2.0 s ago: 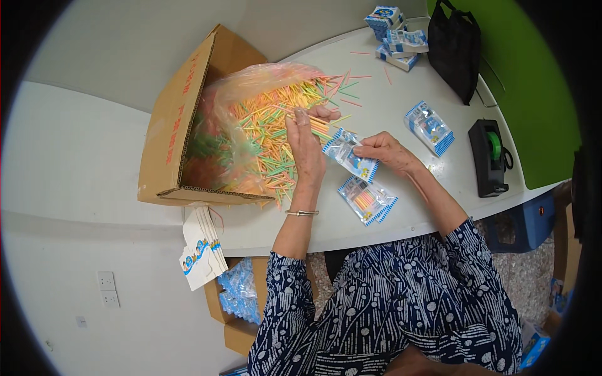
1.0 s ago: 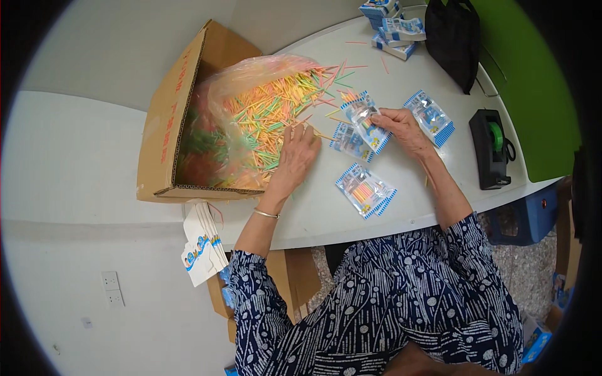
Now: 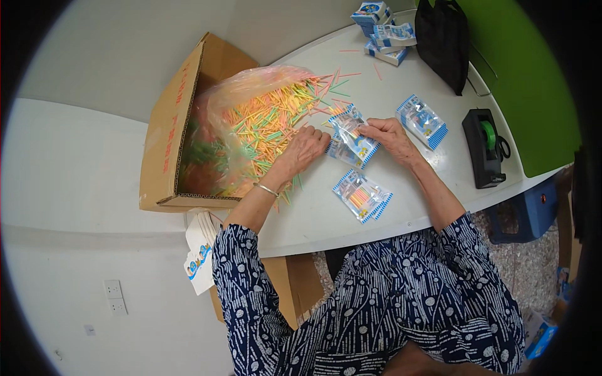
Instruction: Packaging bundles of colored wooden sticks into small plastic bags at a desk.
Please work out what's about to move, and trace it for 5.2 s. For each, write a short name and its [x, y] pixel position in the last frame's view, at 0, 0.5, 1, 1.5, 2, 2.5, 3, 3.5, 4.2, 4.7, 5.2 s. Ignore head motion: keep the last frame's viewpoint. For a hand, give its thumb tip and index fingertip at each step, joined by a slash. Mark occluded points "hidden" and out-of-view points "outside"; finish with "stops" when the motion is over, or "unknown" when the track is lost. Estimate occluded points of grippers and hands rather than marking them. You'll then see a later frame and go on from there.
small blue-and-clear plastic bag: [356, 133] [347, 143] [349, 147] [347, 158] [350, 174] [350, 192] stops
small blue-and-clear plastic bag: [346, 152] [346, 152] [346, 152] [346, 152] [346, 152] [346, 152] [344, 146] [348, 145] [345, 134] [350, 134] [310, 98]
bundle of orange and yellow sticks: [342, 118] [336, 130] [348, 149] [349, 163] [351, 178] [350, 192] stops
few green sticks: hidden [303, 113] [334, 136] hidden hidden hidden hidden hidden hidden hidden hidden
bundle of yellow sticks: hidden hidden hidden hidden hidden hidden hidden hidden hidden [257, 118] [299, 146]
left hand: [313, 147]/[319, 142] [301, 115]/[285, 96] [332, 137]/[333, 125] [343, 148]/[336, 128] [345, 165]/[341, 150] [335, 156]/[323, 143] [335, 140]/[326, 122] [333, 139]/[332, 132] [290, 105]/[281, 102] [275, 114]/[269, 115] [300, 136]/[304, 141]
right hand: [361, 130]/[357, 137] [354, 139]/[357, 149] [353, 142]/[349, 149] [349, 159]/[348, 161] [352, 175]/[353, 175] [360, 149]/[361, 140] [360, 142]/[361, 139] [356, 141]/[362, 144] [354, 140]/[358, 143] [354, 138]/[361, 145] [317, 106]/[317, 113]

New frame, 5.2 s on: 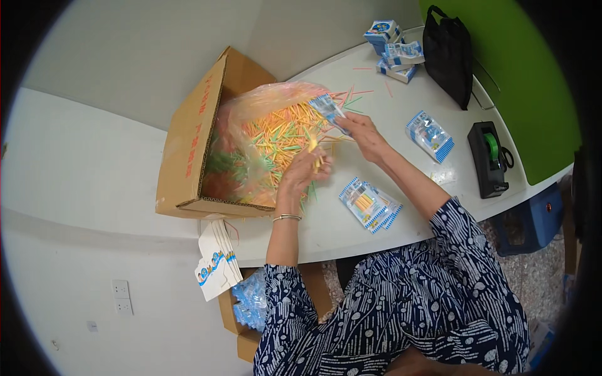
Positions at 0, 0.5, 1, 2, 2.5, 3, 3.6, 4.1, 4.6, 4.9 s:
small blue-and-clear plastic bag: [331, 113] [305, 128] [330, 125] [345, 154] [342, 154] [342, 154] [351, 162] [356, 159] [364, 196] [365, 198]
bundle of yellow sticks: [317, 158] [328, 160] [309, 152] [323, 142] [341, 155] [344, 158] [354, 166] [358, 167] [366, 200] [367, 198]
few yellow sticks: hidden hidden hidden hidden [309, 135] [314, 136] [323, 140] [301, 143] [304, 146] [314, 147]
left hand: [318, 149]/[322, 154] [331, 154]/[336, 157] [317, 143]/[324, 145] [322, 130]/[335, 128] [320, 133]/[324, 131] [324, 131]/[330, 128] [326, 135]/[333, 130] [288, 137]/[296, 131] [294, 140]/[301, 135] [302, 139]/[309, 136]
right hand: [336, 120]/[336, 127] [312, 134]/[311, 140] [340, 128]/[343, 134] [356, 155]/[352, 159] [352, 153]/[346, 151] [349, 159]/[345, 160] [349, 163]/[345, 161] [351, 157]/[347, 156] [368, 188]/[362, 162] [424, 131]/[433, 118]

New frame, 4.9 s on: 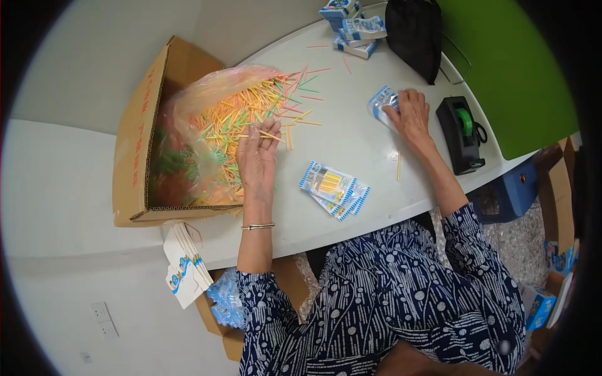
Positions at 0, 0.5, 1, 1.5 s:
small blue-and-clear plastic bag: [390, 110] [385, 100] [345, 133] [338, 139]
left hand: [252, 128]/[259, 124] [267, 125]/[270, 126] [292, 144]/[284, 141] [276, 122]/[275, 114]
right hand: [386, 108]/[395, 94] [385, 98]/[391, 89] [349, 129]/[356, 131] [342, 136]/[348, 137]

